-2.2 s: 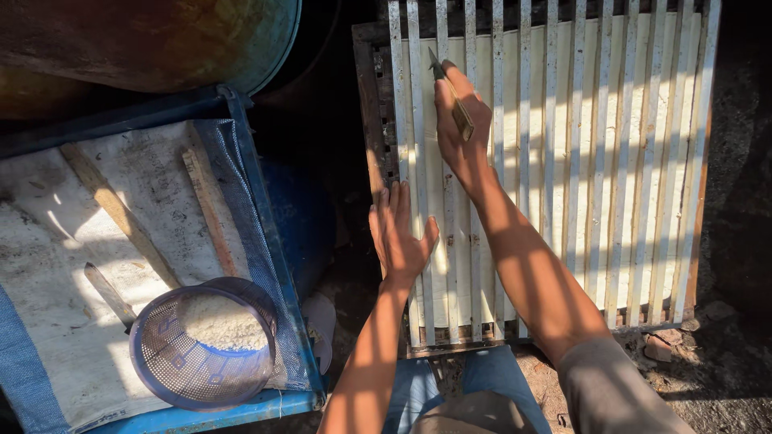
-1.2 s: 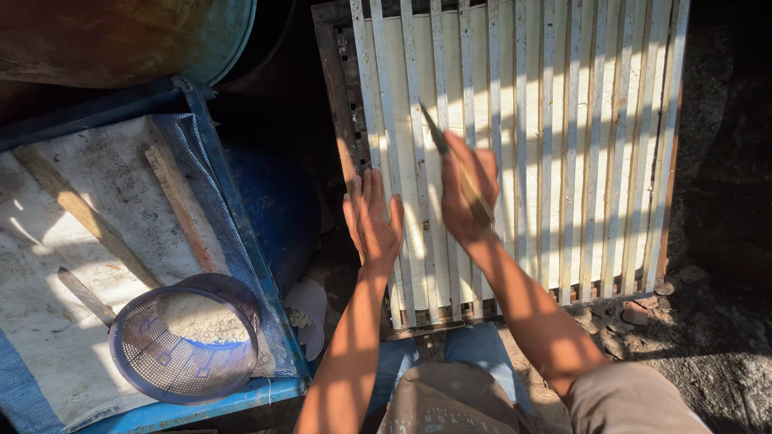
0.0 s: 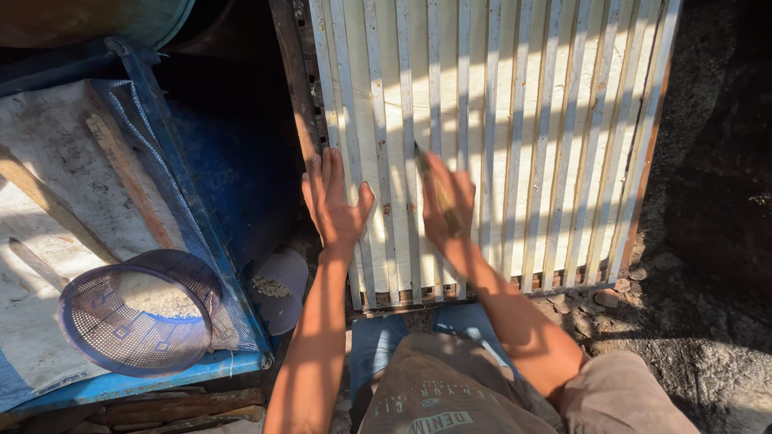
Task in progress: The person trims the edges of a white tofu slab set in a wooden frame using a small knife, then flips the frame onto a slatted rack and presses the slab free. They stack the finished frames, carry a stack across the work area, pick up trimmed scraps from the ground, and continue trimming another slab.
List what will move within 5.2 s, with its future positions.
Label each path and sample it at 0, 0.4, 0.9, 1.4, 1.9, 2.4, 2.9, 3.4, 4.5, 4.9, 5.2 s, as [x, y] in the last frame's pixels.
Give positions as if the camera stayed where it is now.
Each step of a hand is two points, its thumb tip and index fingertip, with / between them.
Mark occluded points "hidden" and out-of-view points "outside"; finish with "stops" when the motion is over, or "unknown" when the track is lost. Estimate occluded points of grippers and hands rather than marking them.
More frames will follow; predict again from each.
small wooden-handled knife: [438, 190] [485, 171] [466, 267] outside [510, 308] [501, 145] [557, 80] [531, 299] [608, 193] [568, 109] [574, 327]
left hand: [362, 184]/[335, 153] [372, 180]/[333, 146] [414, 173]/[400, 134] [435, 177]/[396, 128] [433, 178]/[396, 129] [428, 178]/[394, 131] [427, 178]/[391, 129] [425, 178]/[389, 132] [399, 170]/[380, 136] [389, 173]/[374, 138] [390, 171]/[373, 137]
right hand: [429, 176]/[427, 155] [476, 170]/[473, 150] [458, 260]/[456, 241] outside [502, 297]/[490, 279] [495, 141]/[493, 121] [551, 83]/[557, 56] [519, 290]/[511, 285] [595, 196]/[590, 205] [565, 100]/[565, 79] [567, 314]/[558, 296]

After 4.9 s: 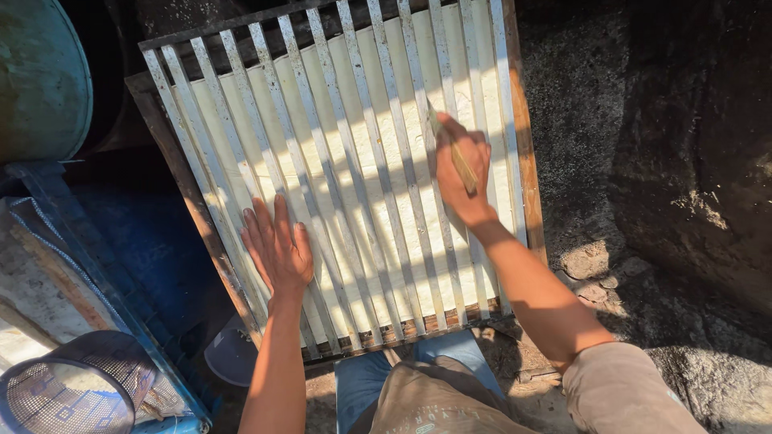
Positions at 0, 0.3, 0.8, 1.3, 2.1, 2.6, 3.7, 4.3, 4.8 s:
small wooden-handled knife: [450, 147] [508, 357] [464, 73] [544, 280] [560, 364] [373, 355] [571, 226] [557, 217] [547, 255]
slatted metal cutting guide: [350, 175] [350, 175] [350, 175] [350, 175] [350, 175] [356, 181] [362, 252] [374, 252] [370, 276]
left hand: [301, 228]/[278, 200] [300, 227]/[277, 199] [294, 226]/[253, 203] [297, 226]/[256, 203] [291, 230]/[248, 205] [217, 70]/[178, 30] [220, 301]/[227, 308] [222, 291]/[229, 298] [274, 326]/[245, 323]
right hand: [443, 140]/[441, 120] [499, 345]/[493, 326] [456, 69]/[458, 53] [532, 270]/[527, 248] [549, 347]/[545, 332] [360, 350]/[367, 365] [563, 224]/[563, 227] [548, 219]/[545, 221] [532, 254]/[535, 236]

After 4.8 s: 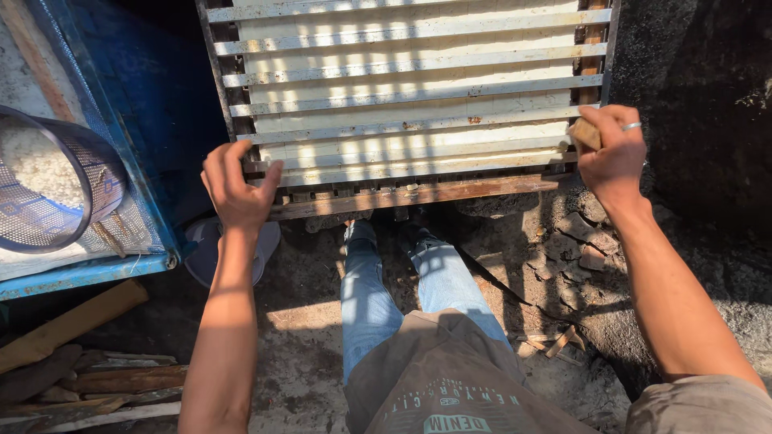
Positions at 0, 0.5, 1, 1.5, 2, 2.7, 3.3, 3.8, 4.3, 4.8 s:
small wooden-handled knife: [591, 136] [585, 162] [561, 152] [377, 134] [290, 150] [655, 122] [414, 118] [458, 77] [339, 97] [539, 45]
slatted metal cutting guide: [413, 66] [413, 68] [412, 47] [433, 27] stops
left hand: [280, 162]/[250, 146] [316, 188]/[305, 158] [419, 183]/[412, 165] [426, 185]/[423, 177] [429, 180]/[425, 165] [424, 182]/[415, 164] [425, 183]/[418, 171] [434, 185]/[418, 159] [442, 182]/[423, 126] [436, 188]/[421, 122]
right hand: [574, 136]/[583, 111] [555, 176]/[551, 137] [561, 149]/[525, 130] [362, 148]/[349, 132] [282, 158]/[270, 153] [616, 136]/[604, 124] [399, 121]/[395, 119] [421, 97]/[414, 88] [321, 108]/[313, 100] [497, 66]/[487, 53]

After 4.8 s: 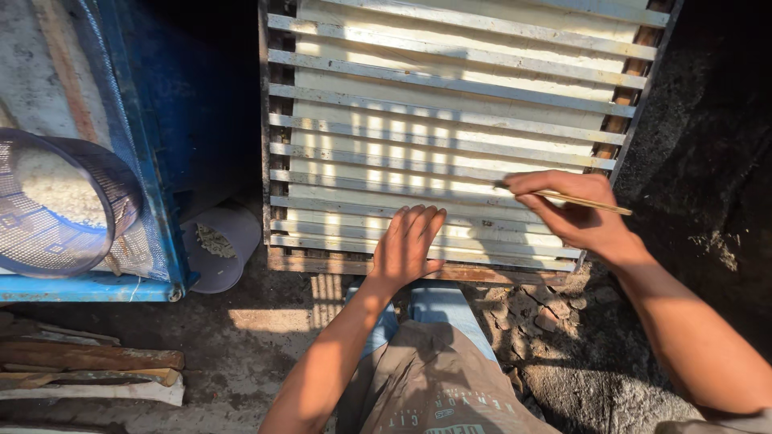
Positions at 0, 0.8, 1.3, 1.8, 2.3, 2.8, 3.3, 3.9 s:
small wooden-handled knife: [561, 198] [619, 173] [480, 138] [366, 83] [676, 130] [390, 64] [502, 31] [682, 68]
right hand: [522, 200]/[517, 189] [583, 177]/[571, 171] [461, 146]/[463, 137] [346, 90]/[339, 86] [625, 127]/[623, 120] [376, 65]/[367, 63] [476, 46]/[469, 39] [632, 79]/[630, 68]

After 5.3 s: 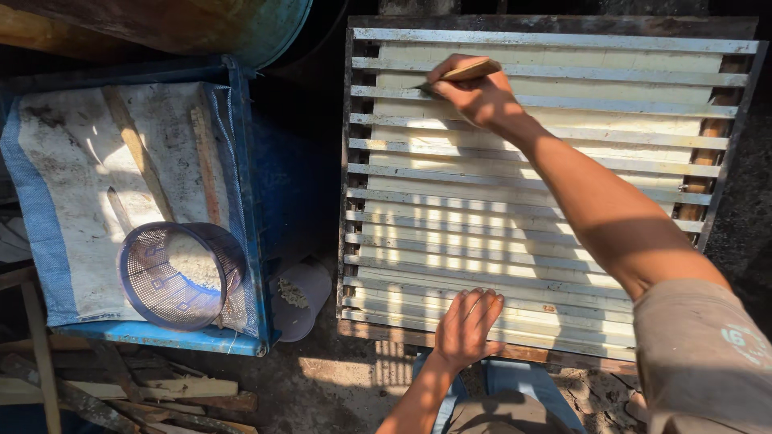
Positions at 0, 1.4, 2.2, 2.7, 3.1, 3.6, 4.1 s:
small wooden-handled knife: [456, 76] outside [634, 206] [346, 224] [335, 185] [231, 175] [231, 175]
slatted metal cutting guide: [525, 195] [525, 195] [449, 233] [342, 231] [336, 255] [297, 291] hidden
purple mesh basket of white crumbs: [181, 275] [181, 275] [181, 275] [181, 275] [181, 275] [189, 278] [349, 313]
left hand: [502, 346]/[497, 296] [505, 343]/[497, 295] [387, 376]/[382, 311] [313, 385]/[304, 356] [264, 358]/[259, 336] [235, 298]/[251, 290] [384, 343]/[398, 325]
right hand: [434, 88]/[429, 83] outside [567, 252]/[543, 227] [331, 213]/[330, 216] [314, 192]/[325, 182] [216, 255]/[228, 211] [437, 275]/[433, 220]

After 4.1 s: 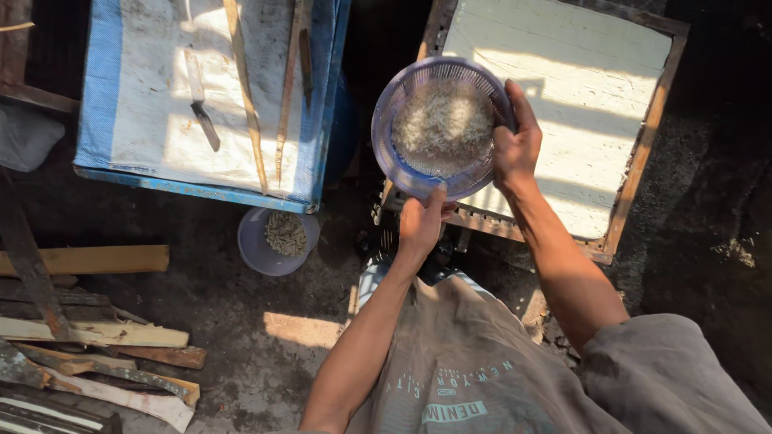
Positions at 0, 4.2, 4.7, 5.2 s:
purple mesh basket of white crumbs: [443, 129] hidden hidden [330, 82]
left hand: [438, 190]/[442, 190] [437, 258]/[426, 217] [443, 252]/[431, 213] [334, 303]/[326, 295]

